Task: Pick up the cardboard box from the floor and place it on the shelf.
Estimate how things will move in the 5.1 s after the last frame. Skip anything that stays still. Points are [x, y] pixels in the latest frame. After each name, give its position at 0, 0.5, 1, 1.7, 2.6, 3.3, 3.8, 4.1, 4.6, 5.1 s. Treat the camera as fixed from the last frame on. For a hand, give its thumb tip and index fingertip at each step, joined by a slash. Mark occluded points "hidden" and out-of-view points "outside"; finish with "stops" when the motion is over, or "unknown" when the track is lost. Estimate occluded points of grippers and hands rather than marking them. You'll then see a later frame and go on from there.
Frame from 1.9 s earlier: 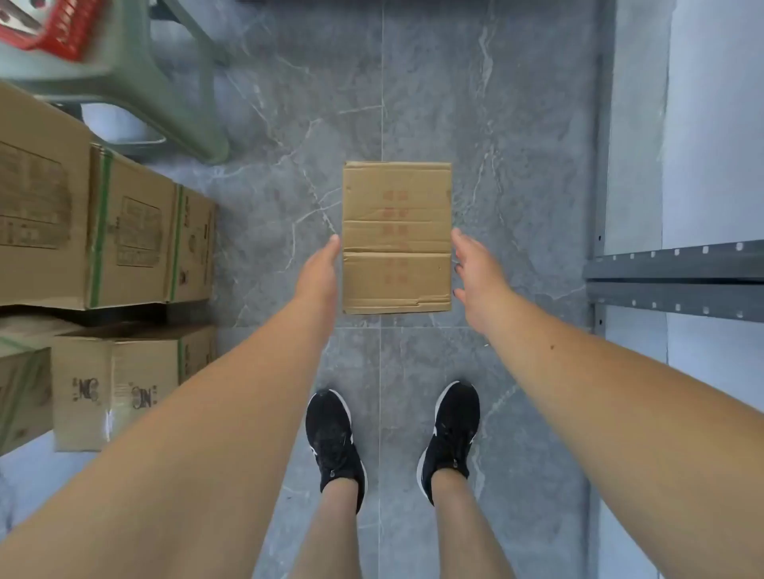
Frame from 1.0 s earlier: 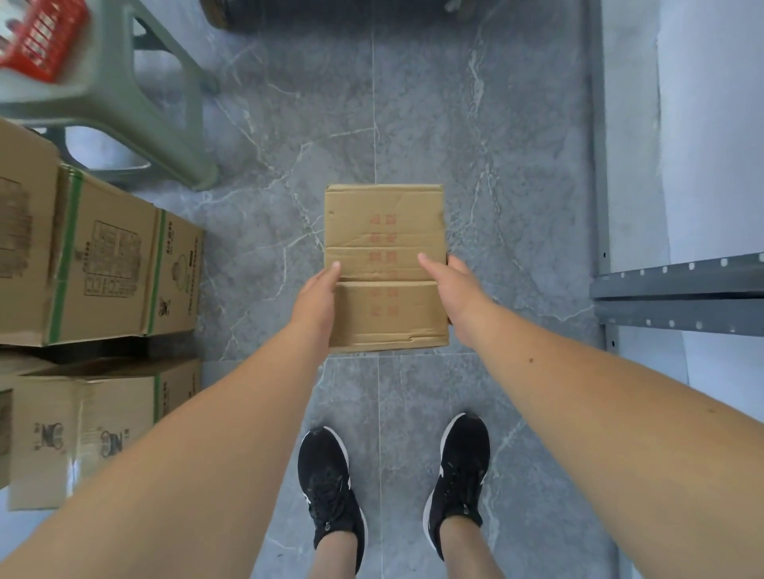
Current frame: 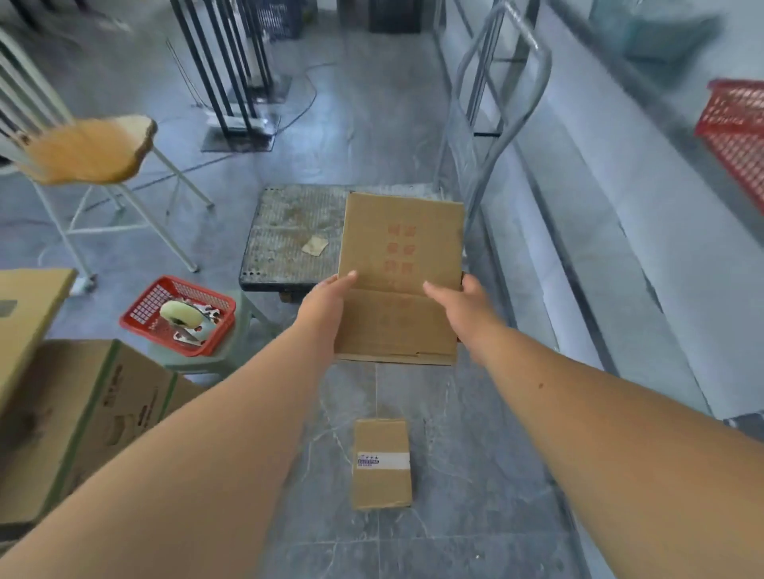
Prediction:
brown cardboard box with 7786 shipping label and yellow note: [399, 278] outside hidden hidden hidden hidden hidden hidden hidden hidden
left hand: [360, 267]/[350, 283] outside unknown
right hand: [421, 280]/[433, 274] outside unknown

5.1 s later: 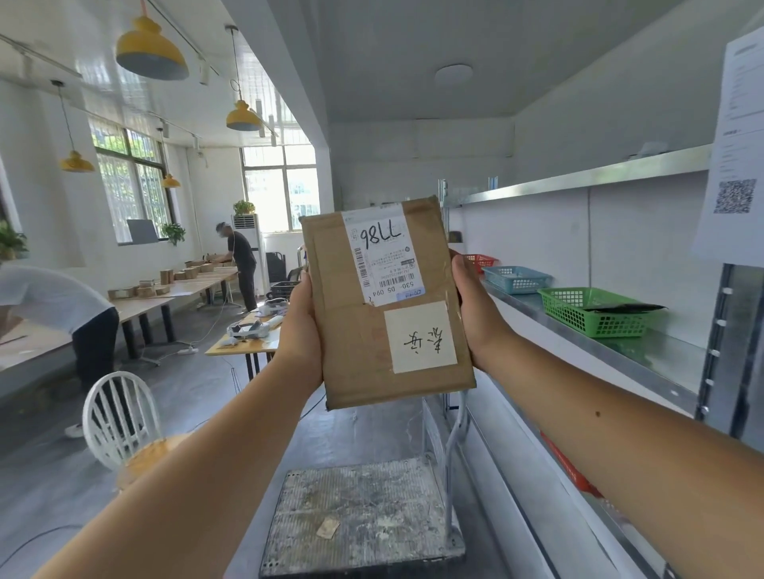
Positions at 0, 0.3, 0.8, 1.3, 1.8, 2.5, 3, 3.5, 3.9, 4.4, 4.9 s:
brown cardboard box with 7786 shipping label and yellow note: [387, 303] [392, 305] [379, 316] [376, 304] [376, 270] [373, 278] [367, 273] [382, 282] [393, 282] [397, 273] [395, 281]
left hand: [308, 274]/[352, 277] [298, 263]/[333, 261] [312, 251]/[309, 241] [308, 261]/[298, 250] [288, 253]/[296, 268] [298, 312]/[315, 291] [250, 272]/[295, 271] [275, 272]/[288, 268] [307, 320]/[306, 288] [326, 286]/[321, 291] [326, 298]/[324, 285]
right hand: [447, 255]/[422, 265] [460, 260]/[424, 272] [414, 325]/[425, 279] [432, 295]/[425, 279] [456, 248]/[425, 264] [425, 293]/[433, 270] [439, 293]/[435, 271] [442, 274]/[443, 263] [458, 251]/[422, 259] [471, 252]/[418, 261] [470, 257]/[420, 266]

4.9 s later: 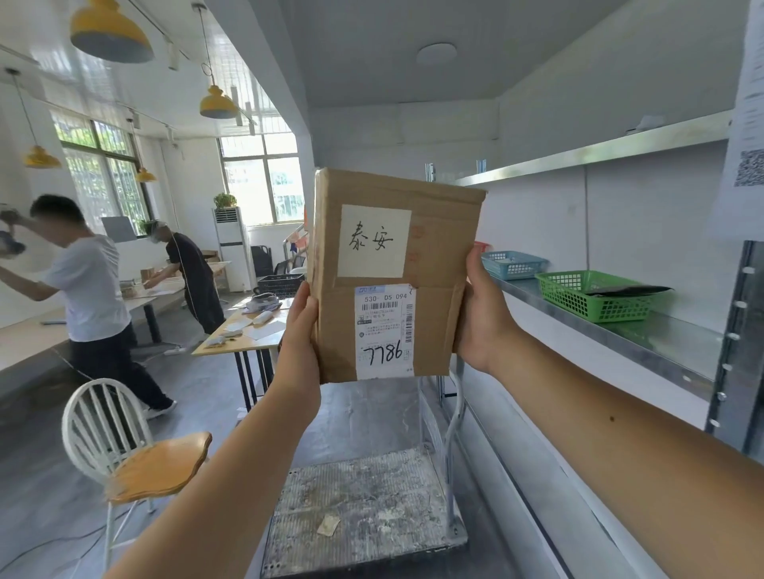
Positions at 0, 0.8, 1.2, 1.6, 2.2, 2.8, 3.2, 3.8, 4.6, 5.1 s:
brown cardboard box with 7786 shipping label and yellow note: [393, 275] [373, 275] [386, 269] [395, 280] [395, 303] [397, 312] [399, 306] [432, 351] [679, 424] hidden
left hand: [316, 296]/[312, 281] [306, 287]/[325, 283] [313, 280]/[355, 281] [327, 270]/[340, 276] [324, 283]/[359, 294] [321, 292]/[363, 300] [312, 309]/[361, 309] [352, 336]/[400, 344] [530, 369]/[593, 391] outside
right hand: [476, 244]/[420, 256] [450, 243]/[411, 265] [465, 248]/[421, 268] [474, 255]/[422, 276] [463, 266]/[415, 280] [463, 272]/[412, 285] [468, 287]/[429, 293] [501, 326]/[459, 333] outside/[737, 408] unknown

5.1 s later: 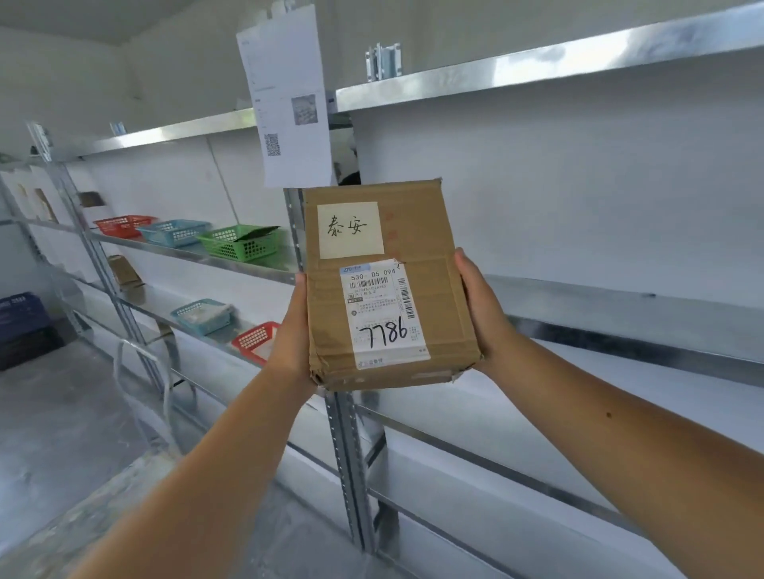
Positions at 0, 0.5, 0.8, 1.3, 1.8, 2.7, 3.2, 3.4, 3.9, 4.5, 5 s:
brown cardboard box with 7786 shipping label and yellow note: [388, 285] [566, 283] [690, 307] outside hidden hidden hidden hidden hidden hidden hidden
left hand: [306, 275]/[359, 279] [465, 251]/[518, 268] [565, 259]/[627, 280] outside outside unknown
right hand: [454, 250]/[411, 264] [681, 250]/[602, 258] outside/[746, 282] outside unknown

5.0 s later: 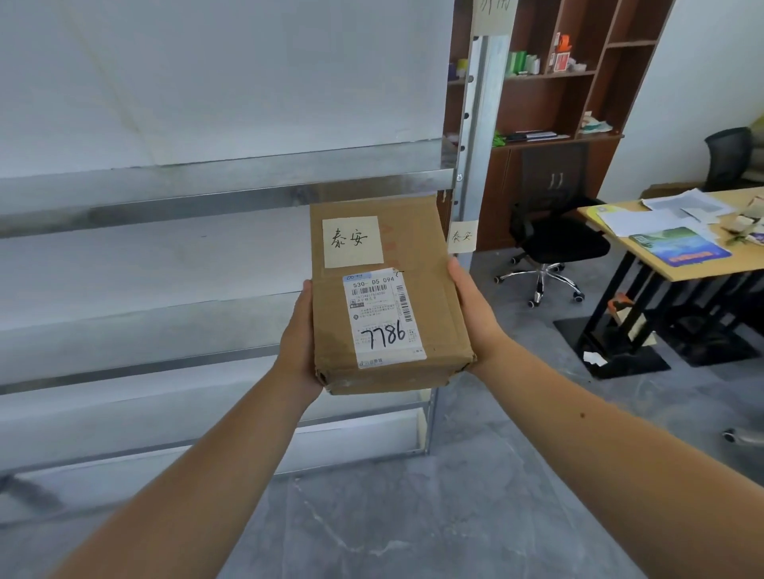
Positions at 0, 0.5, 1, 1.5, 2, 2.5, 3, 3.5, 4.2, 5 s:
brown cardboard box with 7786 shipping label and yellow note: [387, 295] [397, 321] [391, 325] [384, 328] [369, 319] [358, 313] [349, 307] [343, 299] [332, 289] [326, 281]
left hand: [308, 283]/[351, 286] [324, 306]/[365, 311] [326, 308]/[364, 315] [328, 309]/[359, 317] [317, 310]/[341, 317] [298, 304]/[328, 313] [291, 295]/[310, 306] [284, 285]/[277, 305] [321, 324]/[301, 291] [319, 306]/[298, 280]
right hand: [447, 262]/[412, 273] [451, 287]/[418, 298] [443, 293]/[413, 305] [428, 299]/[409, 314] [405, 285]/[394, 304] [383, 291]/[382, 304] [382, 295]/[403, 301] [362, 298]/[385, 274] [332, 297]/[341, 292] [334, 310]/[340, 280]

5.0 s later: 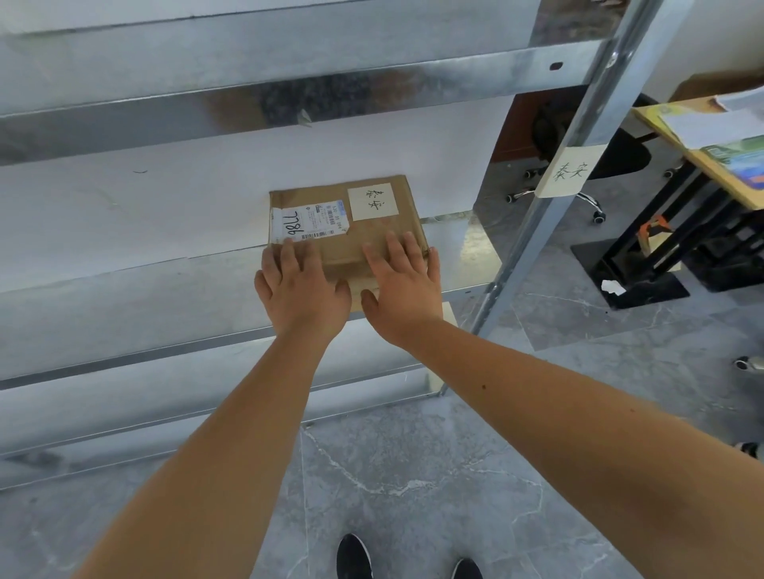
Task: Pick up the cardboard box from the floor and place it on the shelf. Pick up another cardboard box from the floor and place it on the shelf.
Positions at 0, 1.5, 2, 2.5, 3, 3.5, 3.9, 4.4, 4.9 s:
left hand: [341, 281]/[305, 242] [193, 348]/[131, 323] outside outside outside unknown
right hand: [366, 288]/[369, 241] [211, 319]/[231, 251] outside outside outside outside outside unknown

